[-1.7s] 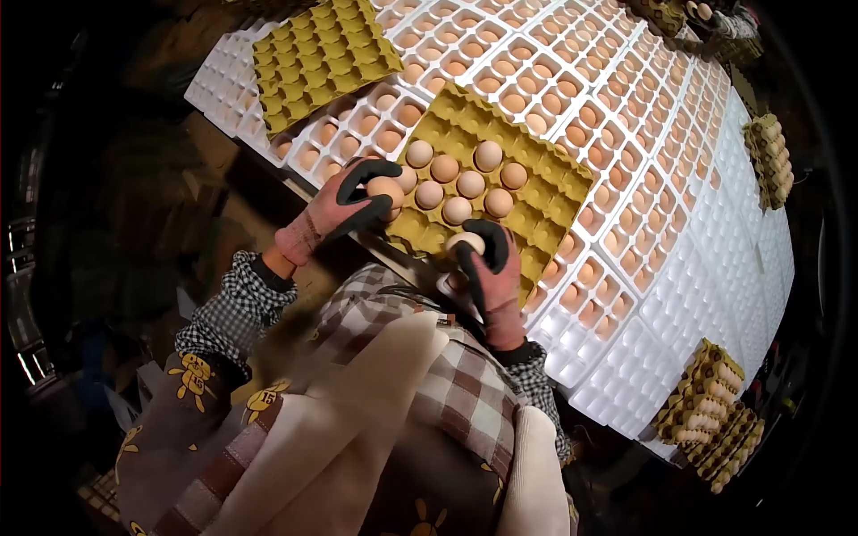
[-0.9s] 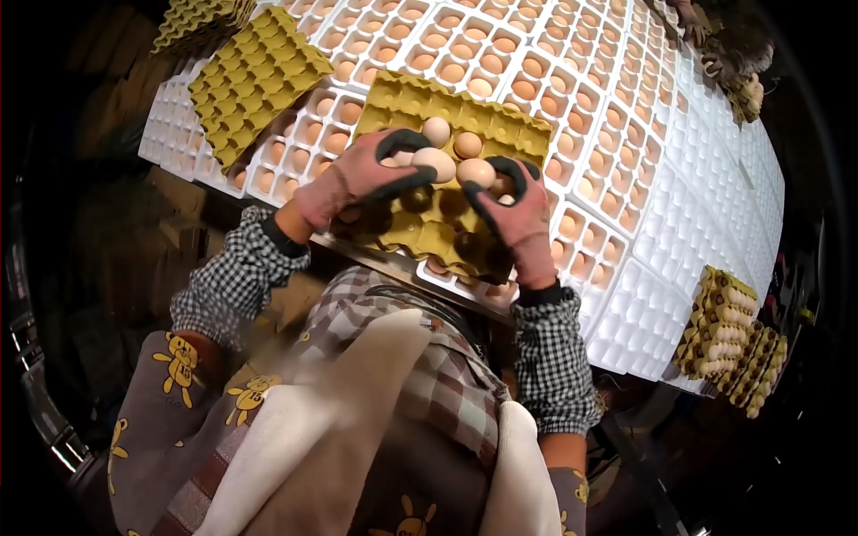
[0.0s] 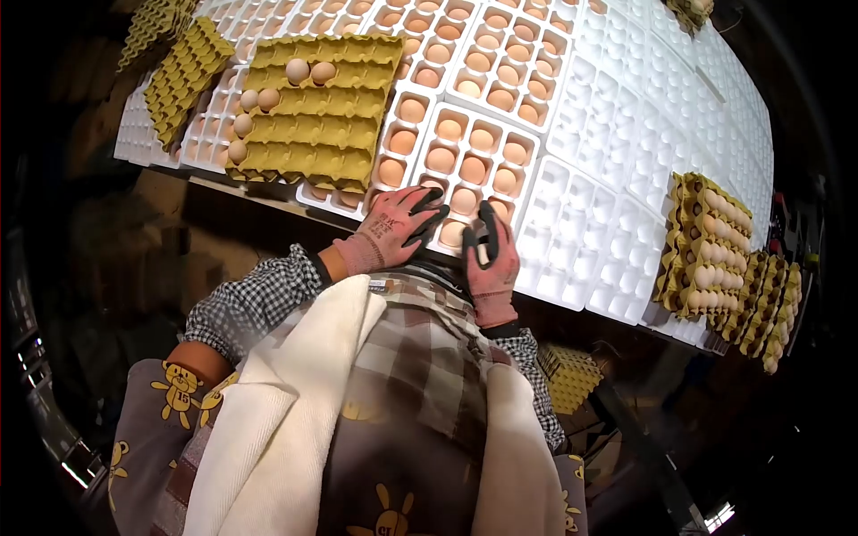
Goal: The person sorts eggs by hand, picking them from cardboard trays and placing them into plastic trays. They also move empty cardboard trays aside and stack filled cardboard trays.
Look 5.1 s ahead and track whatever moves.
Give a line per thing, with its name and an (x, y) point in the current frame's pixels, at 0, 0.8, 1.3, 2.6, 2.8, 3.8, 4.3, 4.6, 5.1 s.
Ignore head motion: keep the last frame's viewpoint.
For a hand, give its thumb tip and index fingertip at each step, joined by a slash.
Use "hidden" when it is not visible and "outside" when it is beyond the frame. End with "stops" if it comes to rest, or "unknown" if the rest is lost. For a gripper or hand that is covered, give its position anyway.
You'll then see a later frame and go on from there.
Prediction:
yellow cardboard egg tray: (315, 113) (315, 113) (315, 113) (315, 113) (315, 113) (122, 50) (164, 75) hidden (148, 13)
yellow cardboard egg tray: (185, 80) (185, 80) (185, 80) (185, 80) (185, 80) (178, 79) (175, 78) hidden (163, 20)
handful of eggs: hidden (204, 139) (246, 92) (565, 185) (552, 194) hidden hidden hidden hidden
handful of eggs: hidden (260, 97) (301, 59) (615, 222) (607, 215) hidden hidden hidden hidden
left hand: (418, 242)/(440, 209) (210, 137)/(213, 121) (231, 111)/(246, 86) (569, 206)/(583, 177) (543, 234)/(566, 197) (141, 132)/(133, 106) (172, 117)/(168, 97) (68, 106)/(63, 96) (130, 68)/(139, 53)
right hand: (466, 244)/(486, 210) (262, 117)/(256, 89) (294, 71)/(302, 55) (602, 222)/(617, 204) (596, 223)/(615, 205) (459, 164)/(489, 128) (435, 151)/(467, 131) (434, 153)/(469, 135) (419, 132)/(433, 107)

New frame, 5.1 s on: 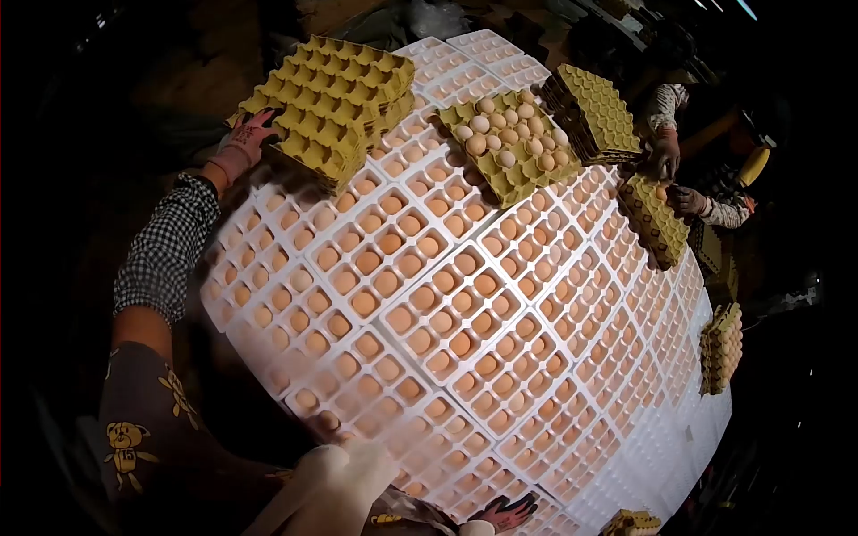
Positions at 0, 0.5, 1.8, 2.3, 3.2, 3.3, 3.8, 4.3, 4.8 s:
yellow cardboard egg tray: (326, 96) (375, 144) (375, 144) hidden hidden hidden hidden hidden hidden
handful of eggs: hidden hidden hidden hidden hidden hidden outside outside (593, 497)
handful of eggs: hidden hidden hidden hidden hidden hidden outside outside (610, 522)
left hand: (252, 148)/(274, 134) (279, 132)/(288, 107) (659, 525)/(656, 513) (646, 510)/(642, 506) outside outside outside outside (592, 501)/(604, 491)
right hand: (511, 500)/(530, 497) (496, 494)/(528, 497) outside outside outside outside outside outside (602, 529)/(615, 517)

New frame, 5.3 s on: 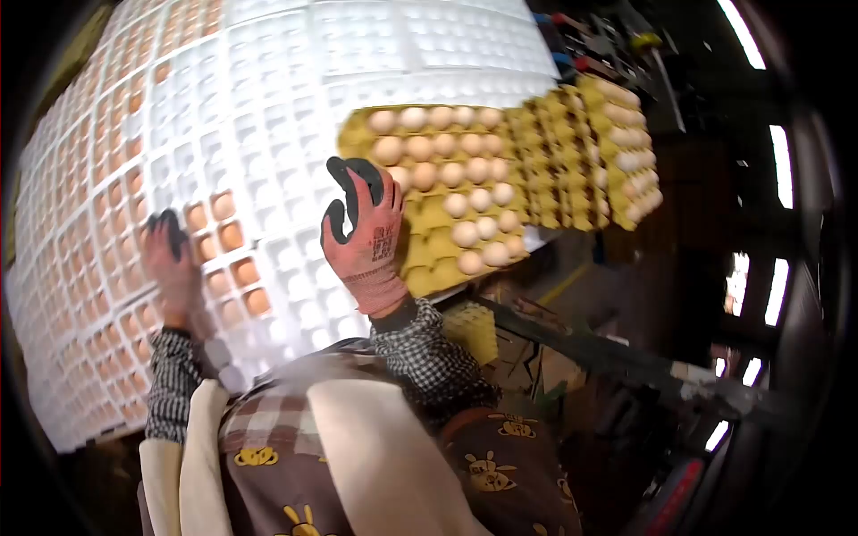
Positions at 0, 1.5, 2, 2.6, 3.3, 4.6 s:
handful of eggs: hidden (410, 111) (368, 154) (141, 228) (168, 158) hidden
handful of eggs: hidden (500, 131) (474, 142) (189, 181) (192, 147) hidden
left hand: (178, 241)/(163, 218) (406, 129)/(414, 106) (369, 174)/(354, 126) (147, 224)/(134, 206) (172, 156)/(172, 140) (37, 303)/(41, 301)
right hand: (315, 215)/(322, 166) (513, 107)/(483, 105) (497, 133)/(468, 124) (190, 202)/(187, 171) (189, 146)/(191, 139) (218, 156)/(217, 137)

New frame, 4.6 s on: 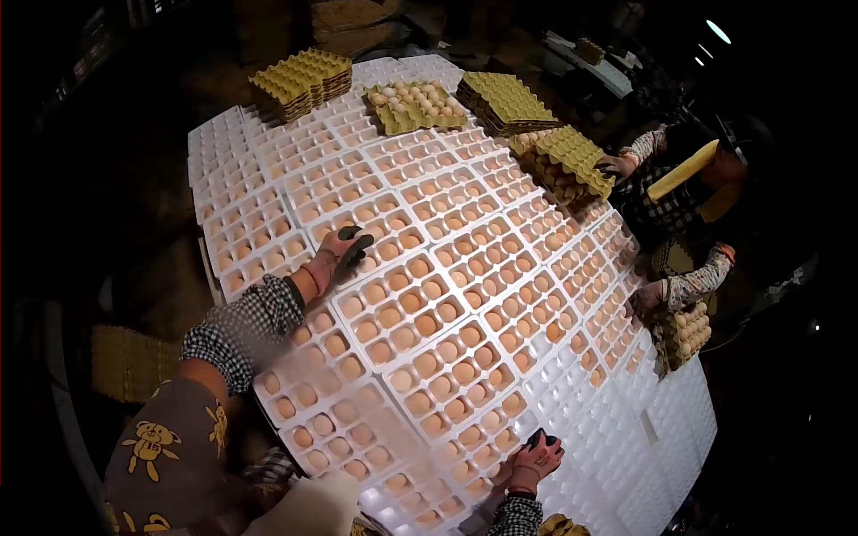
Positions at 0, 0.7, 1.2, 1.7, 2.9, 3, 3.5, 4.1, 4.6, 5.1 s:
olive cardboard tray of mixed eggs: (414, 106) (414, 106) (414, 106) (412, 112) (394, 260) (394, 258) stops
left hand: (370, 236)/(368, 235) (402, 128)/(394, 116) (396, 153)/(392, 143) (393, 142)/(389, 130) (355, 306)/(359, 295) (355, 310)/(360, 295) outside outside outside outside
right hand: (529, 445)/(541, 436) (539, 442)/(557, 445) (523, 447)/(549, 450) (527, 452)/(547, 449) (517, 446)/(544, 444) (495, 479)/(530, 471) outside outside outside outside

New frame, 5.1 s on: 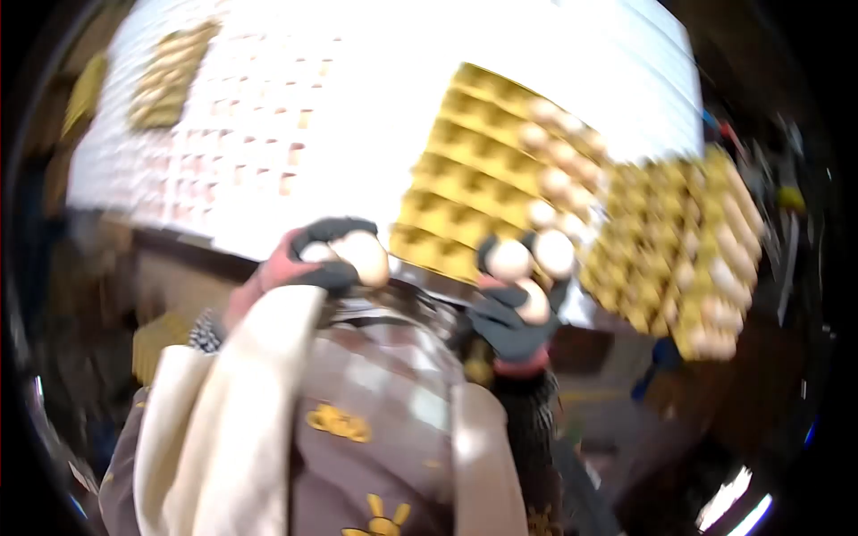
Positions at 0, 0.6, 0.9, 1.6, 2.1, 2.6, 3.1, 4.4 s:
handful of eggs: (349, 256) (226, 213) (227, 218) hidden hidden hidden hidden hidden
handful of eggs: (532, 269) (270, 236) (251, 223) hidden hidden hidden hidden hidden
handful of eggs: hidden hidden hidden hidden (526, 93) (576, 139) (500, 134) (281, 7)
handful of eggs: hidden hidden hidden (547, 221) (588, 199) (604, 187) (624, 203) (309, 10)
left hand: (348, 264)/(362, 223) (235, 226)/(233, 201) (233, 242)/(226, 212) (325, 147)/(338, 123) (545, 104)/(552, 87) (562, 166)/(581, 156) (495, 144)/(501, 103) outside
right hand: (563, 265)/(523, 244) (270, 249)/(267, 213) (244, 256)/(238, 227) (547, 239)/(567, 204) (587, 206)/(599, 175) (612, 190)/(616, 181) (647, 225)/(631, 192) (312, 2)/(310, 5)

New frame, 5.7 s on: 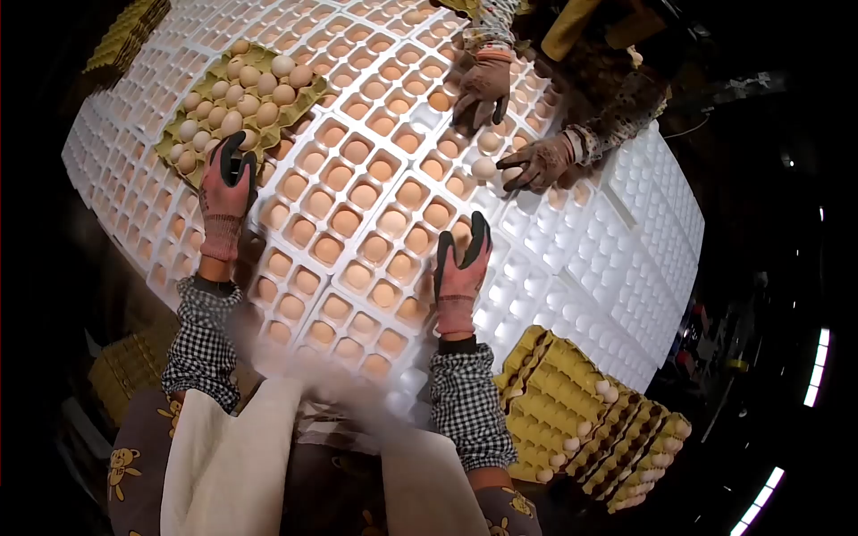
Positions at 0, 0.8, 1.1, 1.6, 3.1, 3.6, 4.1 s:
yellow cardboard tray of eggs: (556, 406) (529, 387) (525, 401) (307, 311) (307, 333) stops
pair of eggs: hidden (612, 396) (612, 396) (612, 396) (439, 229) (365, 262) (318, 290)
handful of eggs: hidden hidden hidden (374, 331) (377, 379) (401, 373) (391, 402)
left hand: (251, 162)/(243, 138) (490, 400)/(509, 372) (477, 402)/(492, 381) (223, 285)/(224, 251) (398, 275)/(412, 246) (323, 324)/(363, 327) (294, 401)/(312, 380)
right hand: (445, 243)/(478, 221) (564, 431)/(575, 427) (572, 443)/(578, 432) (394, 351)/(398, 328) (372, 390)/(384, 357) (373, 398)/(385, 367) (385, 415)/(390, 385)

